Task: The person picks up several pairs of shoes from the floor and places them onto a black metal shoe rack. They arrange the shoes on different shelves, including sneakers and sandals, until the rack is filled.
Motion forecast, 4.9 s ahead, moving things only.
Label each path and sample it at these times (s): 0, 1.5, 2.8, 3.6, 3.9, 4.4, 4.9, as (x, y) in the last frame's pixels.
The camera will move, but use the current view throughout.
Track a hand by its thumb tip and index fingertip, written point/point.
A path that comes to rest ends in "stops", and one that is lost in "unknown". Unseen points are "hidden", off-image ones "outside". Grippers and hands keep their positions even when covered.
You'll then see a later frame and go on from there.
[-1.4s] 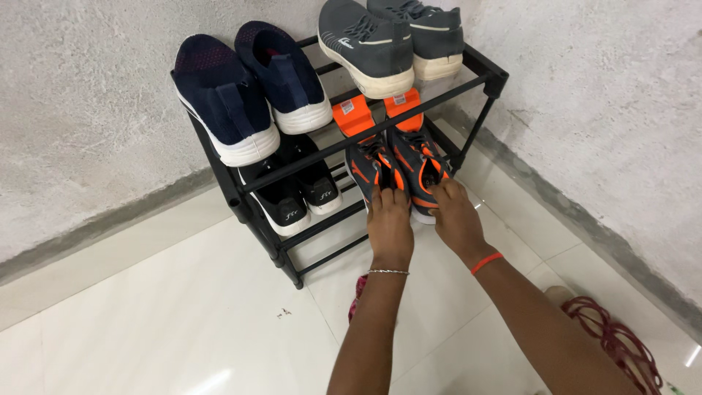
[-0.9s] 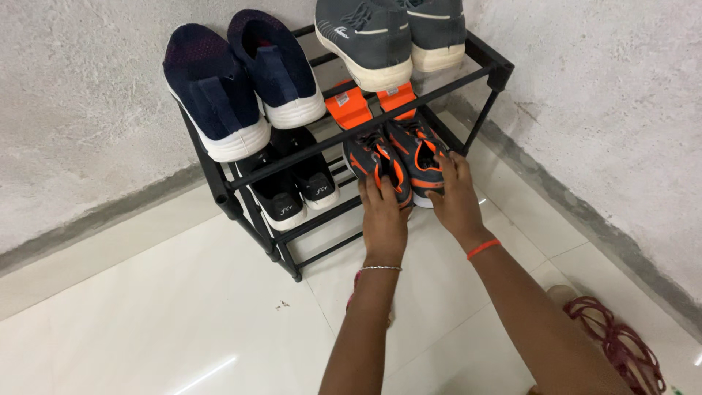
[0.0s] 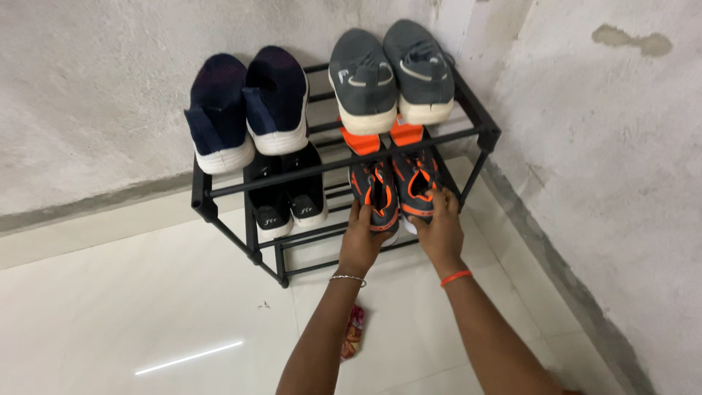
grey and orange sneaker: (373, 187) (372, 173) (375, 167) (378, 162) (372, 164) stops
grey and orange sneaker: (415, 178) (412, 166) (417, 163) (421, 154) (415, 159) stops
left hand: (392, 233)/(376, 206) (389, 206)/(371, 177) (396, 196)/(377, 175) (385, 201)/(364, 170) (345, 204)/(333, 177) (291, 222)/(261, 194) (285, 218)/(266, 198)
right hand: (410, 219)/(429, 192) (410, 199)/(428, 163) (418, 192)/(431, 164) (402, 179)/(410, 158) (351, 200)/(351, 180) (310, 226)/(315, 181) (306, 222)/(314, 190)

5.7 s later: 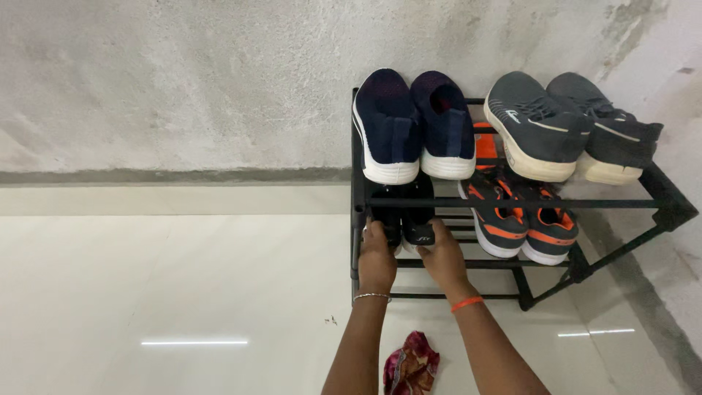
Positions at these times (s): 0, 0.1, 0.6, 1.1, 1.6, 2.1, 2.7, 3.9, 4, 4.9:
black sneaker with white sole: (383, 211) (382, 211) (382, 209) (375, 210) (378, 211) (381, 212) (381, 209) (383, 208) (385, 207) (394, 221)
left hand: (389, 245)/(381, 226) (389, 245)/(381, 228) (387, 246)/(380, 226) (390, 244)/(378, 221) (387, 248)/(376, 231) (389, 245)/(382, 227) (391, 247)/(381, 222) (393, 249)/(389, 210) (404, 244)/(402, 208) (533, 244)/(524, 209)
right hand: (418, 248)/(430, 223) (418, 245)/(430, 218) (419, 247)/(425, 226) (415, 259)/(426, 225) (418, 250)/(429, 226) (419, 250)/(431, 225) (421, 249)/(431, 221) (425, 247)/(439, 220) (437, 243)/(451, 218) (547, 245)/(574, 218)

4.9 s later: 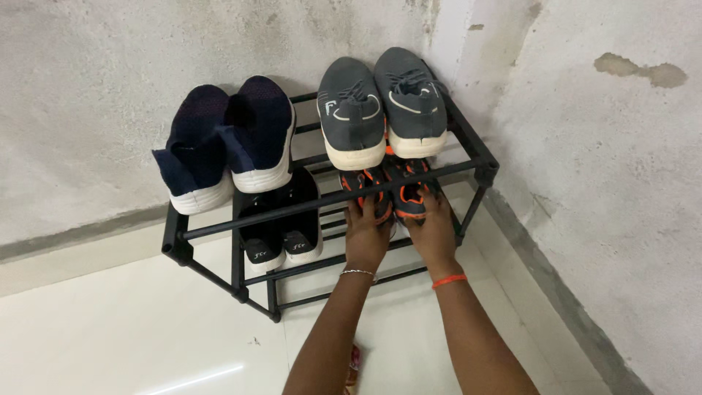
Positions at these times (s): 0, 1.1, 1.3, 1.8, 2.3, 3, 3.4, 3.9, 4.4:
left hand: (392, 219)/(373, 188) (393, 219)/(375, 204) (392, 218)/(374, 202) (394, 220)/(378, 206) (395, 219)/(380, 199) (362, 245)/(353, 209) (268, 226)/(257, 200) (221, 182)/(168, 163) (223, 178)/(171, 161)
right hand: (405, 217)/(419, 187) (407, 216)/(415, 195) (408, 217)/(414, 193) (412, 214)/(419, 195) (410, 215)/(418, 193) (357, 226)/(357, 205) (283, 220)/(280, 206) (242, 182)/(261, 132) (240, 178)/(266, 134)

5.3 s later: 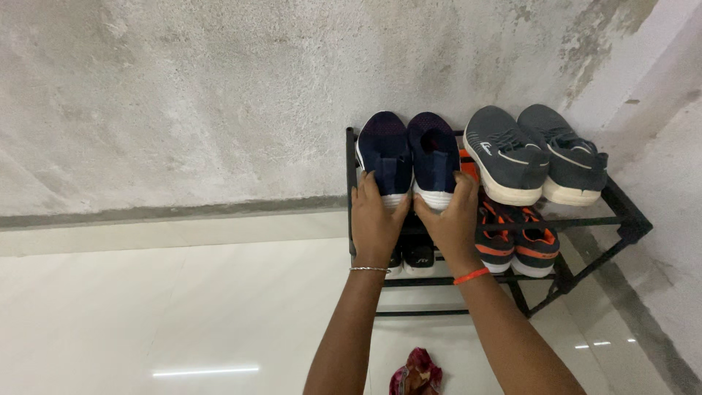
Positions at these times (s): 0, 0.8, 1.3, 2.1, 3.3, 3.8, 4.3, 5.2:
navy slip-on sneaker: (384, 156) (383, 156) (383, 158) (372, 166) stops
navy slip-on sneaker: (433, 158) (432, 157) (431, 158) (419, 164) stops
left hand: (408, 193)/(372, 171) (411, 193)/(371, 172) (412, 197)/(368, 170) (535, 220)/(509, 161) (545, 207)/(517, 166) (543, 205)/(516, 165) (542, 216)/(512, 163) (498, 276)/(505, 246)
right hand: (417, 196)/(454, 172) (416, 198)/(453, 172) (416, 195)/(457, 168) (556, 190)/(618, 167) (558, 198)/(600, 171) (555, 200)/(603, 171) (562, 205)/(625, 176) (511, 265)/(516, 246)

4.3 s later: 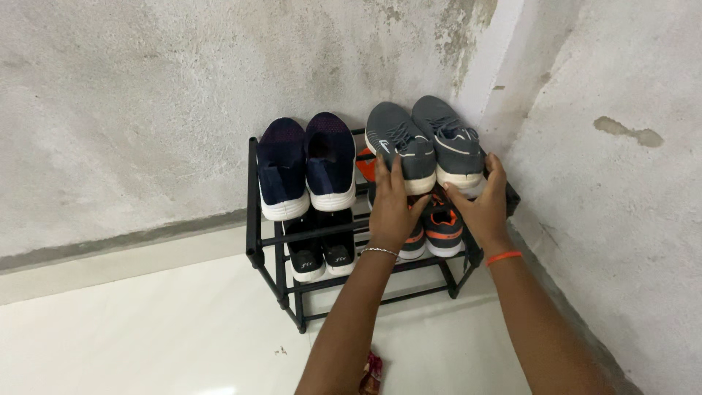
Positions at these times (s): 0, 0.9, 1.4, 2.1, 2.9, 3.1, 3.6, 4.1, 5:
left hand: (430, 199)/(396, 155) (399, 261)/(399, 233) (382, 290)/(391, 257) (435, 337)/(443, 305) outside outside outside outside outside
right hand: (447, 187)/(491, 154) (408, 249)/(409, 231) (412, 279)/(409, 258) (450, 336)/(450, 311) outside outside outside outside outside

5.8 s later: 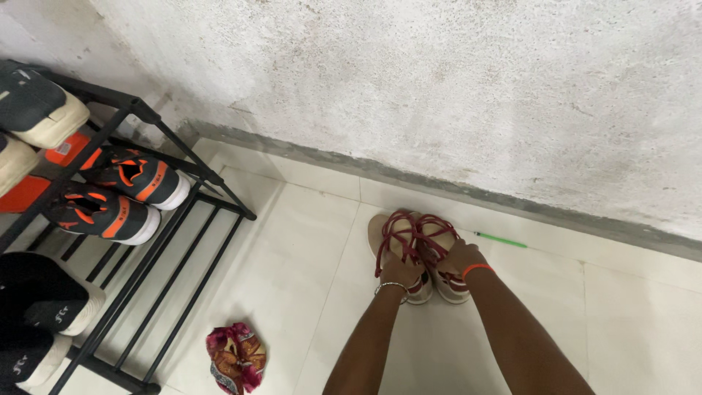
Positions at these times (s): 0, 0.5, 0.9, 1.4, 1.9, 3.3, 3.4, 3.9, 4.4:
maroon strappy sandal: (398, 248) (398, 250) (391, 252) (341, 245) (232, 268) (131, 304) (115, 309) (99, 342) (97, 355)
maroon strappy sandal: (441, 249) (445, 250) (437, 248) (388, 233) (280, 258) (194, 263) (174, 271) (141, 294) (132, 314)
left hand: (424, 268)/(392, 252) (422, 266)/(398, 258) (415, 263)/(391, 234) (378, 247)/(362, 246) (286, 261)/(272, 266) (225, 272)/(204, 288) (212, 277)/(183, 298) (171, 304)/(142, 329) (149, 315)/(141, 325)
right hand: (437, 268)/(463, 248) (441, 272)/(463, 250) (433, 268)/(457, 246) (387, 251)/(413, 231) (296, 272)/(323, 253) (232, 273)/(247, 245) (217, 278)/(230, 250) (179, 303)/(191, 277) (153, 316)/(161, 294)

